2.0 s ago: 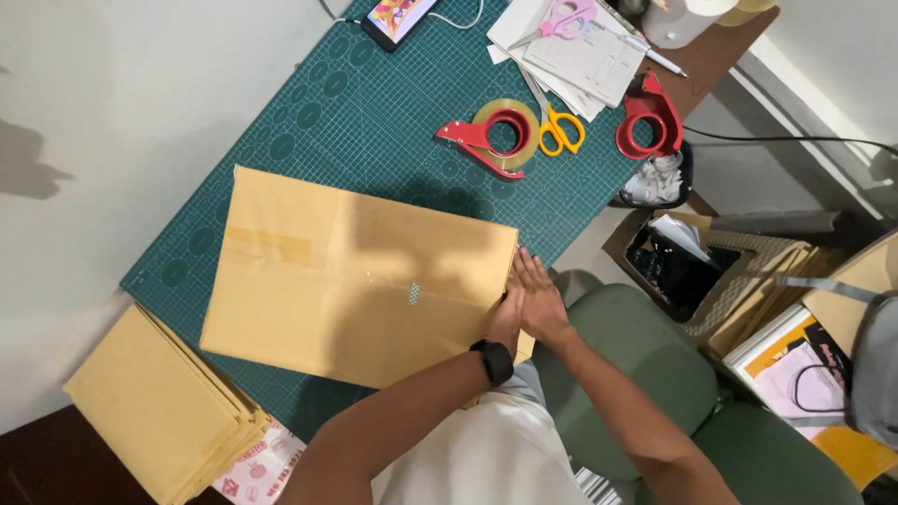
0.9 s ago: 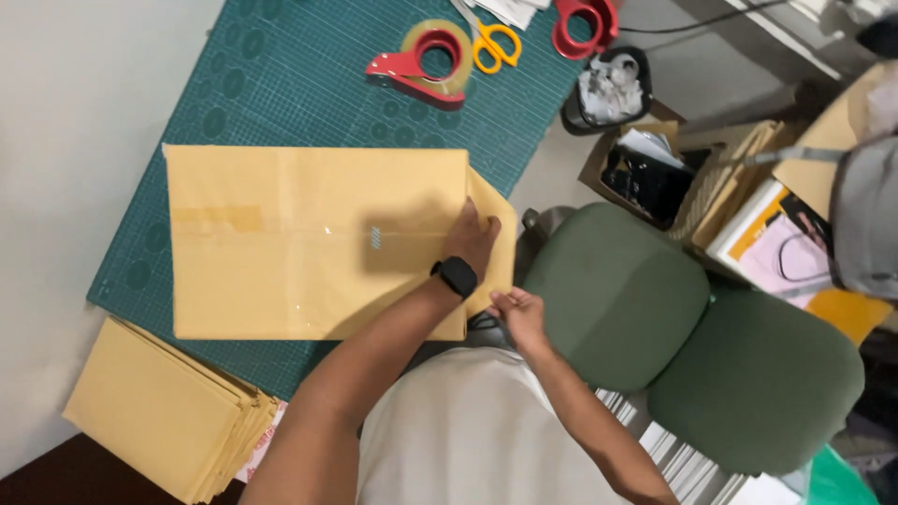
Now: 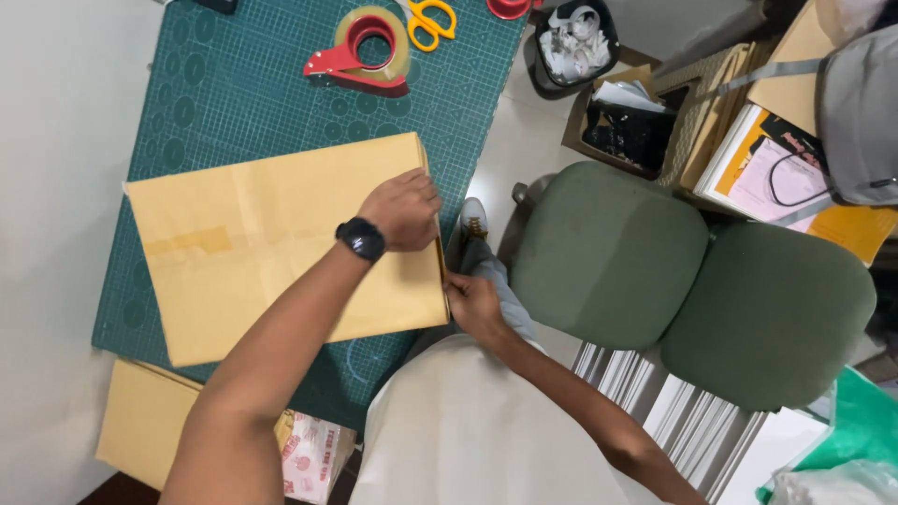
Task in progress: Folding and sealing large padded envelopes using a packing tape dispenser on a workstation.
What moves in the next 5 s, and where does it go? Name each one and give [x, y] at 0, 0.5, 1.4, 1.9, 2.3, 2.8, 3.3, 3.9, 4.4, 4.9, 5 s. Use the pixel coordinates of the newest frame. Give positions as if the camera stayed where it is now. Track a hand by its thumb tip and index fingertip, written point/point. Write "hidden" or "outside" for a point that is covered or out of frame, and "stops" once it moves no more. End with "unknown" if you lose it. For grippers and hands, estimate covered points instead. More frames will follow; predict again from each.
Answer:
large box wrapped in tan envelope paper: [290, 248] [293, 250] [285, 230] [280, 221] [275, 215] [279, 213] [284, 220] [285, 228] [280, 227] [277, 219] [275, 218]
red tape dispenser with clear tape roll: [365, 50] [365, 50] [365, 50] [365, 50] [365, 50] [356, 37] outside [386, 27] [402, 32] [422, 66] [420, 70]
left hand: [435, 224]/[432, 208] [452, 238]/[439, 233] [436, 169]/[417, 175] [420, 166]/[412, 164] [419, 159]/[423, 149] [426, 166]/[426, 157] [433, 172]/[435, 165] [436, 174]/[440, 162] [427, 169]/[433, 166] [423, 159]/[428, 155] [427, 162]/[428, 155]
right hand: [446, 284]/[438, 281] [429, 299]/[441, 268] [435, 230]/[436, 203] [435, 225]/[437, 200] [432, 110]/[432, 112] [362, 56]/[322, 23] outside outside/[331, 7] [365, 9]/[352, 47] [402, 28]/[376, 47] [404, 33]/[376, 47]

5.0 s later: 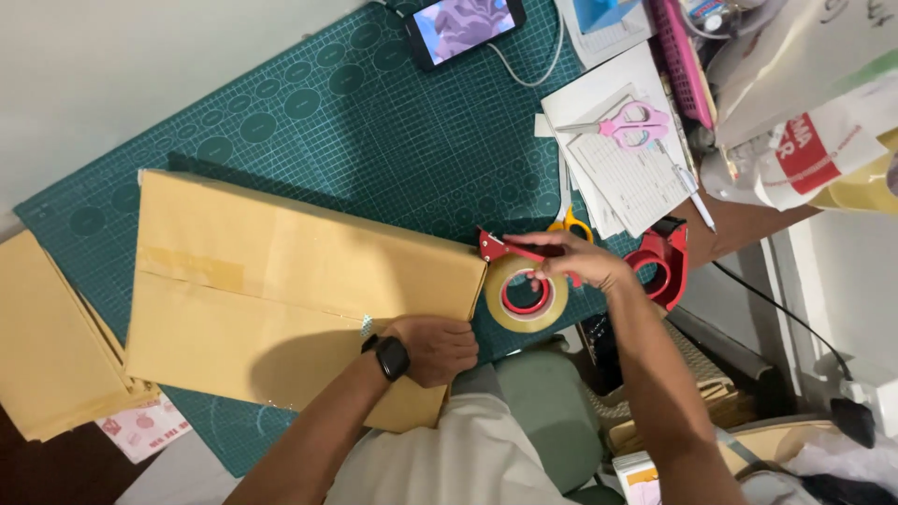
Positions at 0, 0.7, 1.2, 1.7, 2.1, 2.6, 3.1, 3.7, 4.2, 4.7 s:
large box wrapped in tan envelope paper: [300, 299] [305, 309] [312, 290] [299, 300] [298, 302] [287, 287] [287, 290] [298, 302] [312, 295] [305, 284]
red tape dispenser with clear tape roll: [523, 281] [505, 310] [507, 420] [549, 361] [540, 271] [536, 236] [544, 253] [517, 317] [473, 409] [455, 424]
left hand: [463, 375]/[469, 359] [457, 373]/[463, 355] [455, 373]/[450, 360] [458, 367]/[461, 358] [462, 372]/[459, 359] [458, 369]/[461, 363] [459, 374]/[467, 365] [461, 361]/[479, 344] [453, 366]/[451, 354] [452, 357]/[455, 351]
right hand: [540, 279]/[509, 240] [522, 325]/[515, 278] [520, 440]/[521, 397] [573, 390]/[573, 330] [553, 274]/[534, 228] [522, 227]/[488, 220] [527, 242]/[491, 227] [536, 323]/[522, 274] [490, 423]/[495, 378] [473, 443]/[470, 399]

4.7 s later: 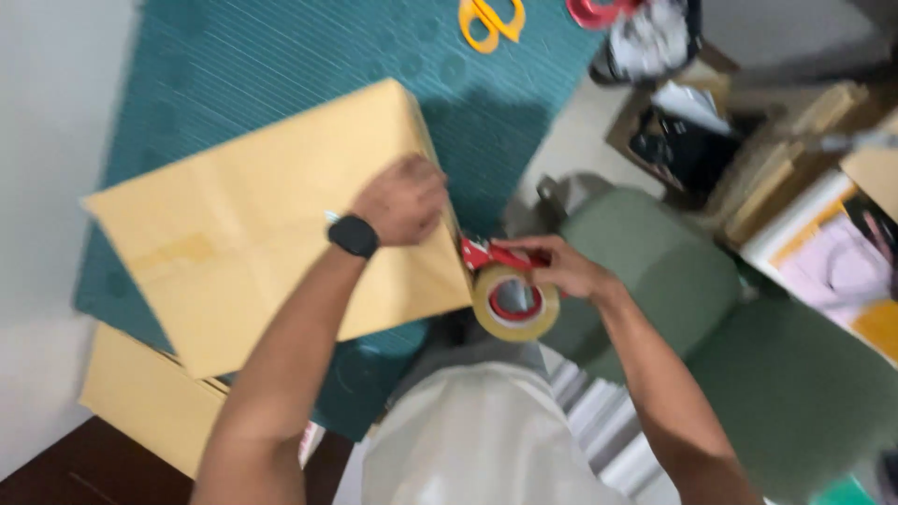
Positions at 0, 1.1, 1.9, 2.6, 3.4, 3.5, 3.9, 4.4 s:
red tape dispenser with clear tape roll: [511, 288] [498, 379] [492, 380] [543, 311] [507, 58] [493, 69] [489, 116] [517, 278]
left hand: [445, 207]/[441, 198] [458, 216]/[451, 211] [487, 336]/[455, 317] [493, 278]/[499, 278] [371, 47]/[370, 56] [358, 72]/[354, 84] [362, 117]/[333, 127] [408, 70]/[412, 69]
right hand: [521, 282]/[498, 246] [504, 379]/[502, 337] [483, 373]/[455, 355] [555, 340]/[542, 293] [516, 57]/[480, 31] [493, 64]/[458, 44] [492, 102]/[460, 86] [523, 273]/[510, 235]

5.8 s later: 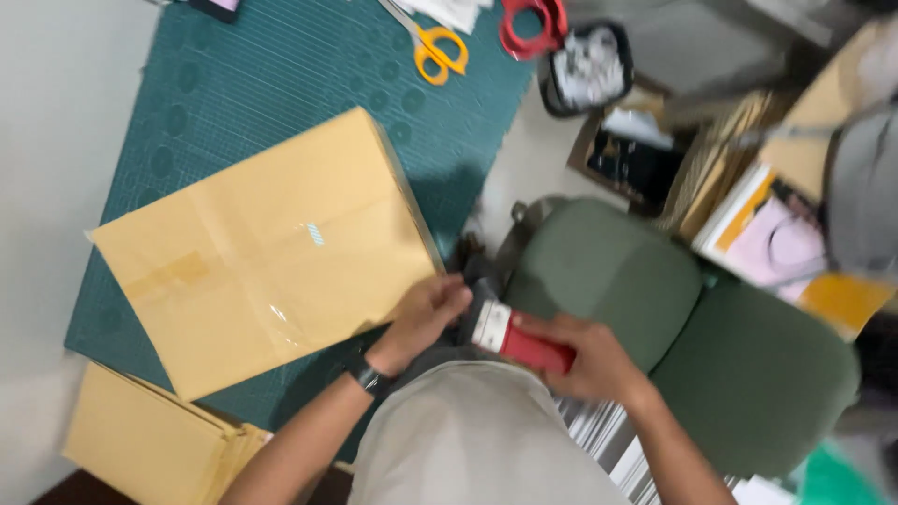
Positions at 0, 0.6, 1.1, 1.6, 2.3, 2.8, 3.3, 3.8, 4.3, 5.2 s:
large box wrapped in tan envelope paper: [269, 252] [269, 252] [269, 252] [269, 252] [282, 238] [291, 248] [293, 259] [268, 285] [216, 298] [261, 274]
red tape dispenser with clear tape roll: [519, 341] [418, 261] [451, 99] [435, 106] [482, 260] [493, 358] [482, 378] [494, 389] [351, 367] [185, 299]
left hand: [465, 292]/[470, 283] [362, 259]/[371, 260] [332, 55]/[320, 67] [328, 113]/[275, 93] [434, 200]/[422, 202] [441, 235]/[412, 237] [461, 355]/[445, 339] [400, 381]/[395, 363] [297, 364]/[318, 363] [150, 287]/[154, 286]
right hand: [541, 372]/[516, 322] [458, 275]/[405, 245] [458, 105]/[432, 67] [435, 94]/[405, 85] [488, 252]/[465, 223] [505, 353]/[483, 318] [482, 361]/[454, 345] [507, 419]/[474, 369] [401, 374]/[336, 356] [219, 322]/[185, 292]

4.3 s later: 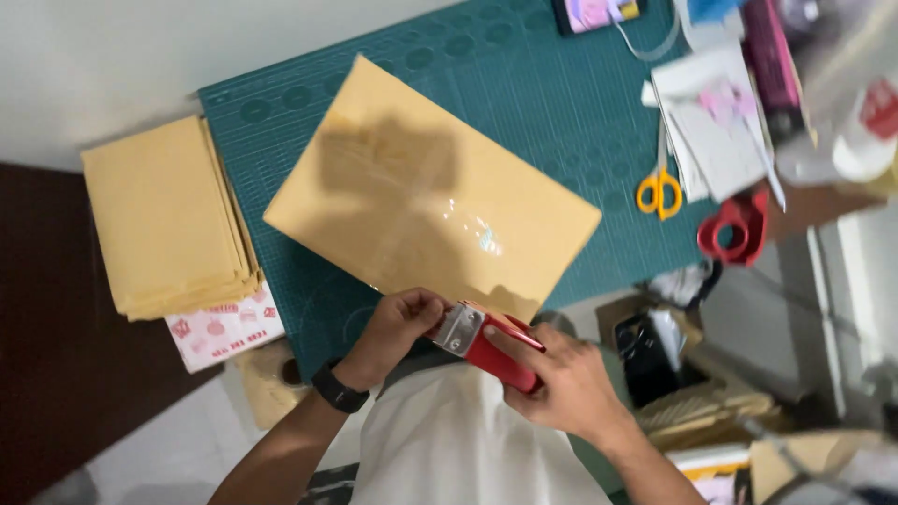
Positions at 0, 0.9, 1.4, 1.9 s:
large box wrapped in tan envelope paper: [432, 205] [416, 197] [397, 193] [413, 209]
red tape dispenser with clear tape roll: [488, 345] [399, 178] [395, 174] [528, 257]
left hand: [442, 303]/[447, 313] [325, 120]/[320, 119] [342, 107]/[331, 82] [375, 136]/[362, 107]
right hand: [515, 382]/[493, 331] [411, 219]/[401, 173] [400, 198]/[409, 175] [544, 284]/[526, 243]

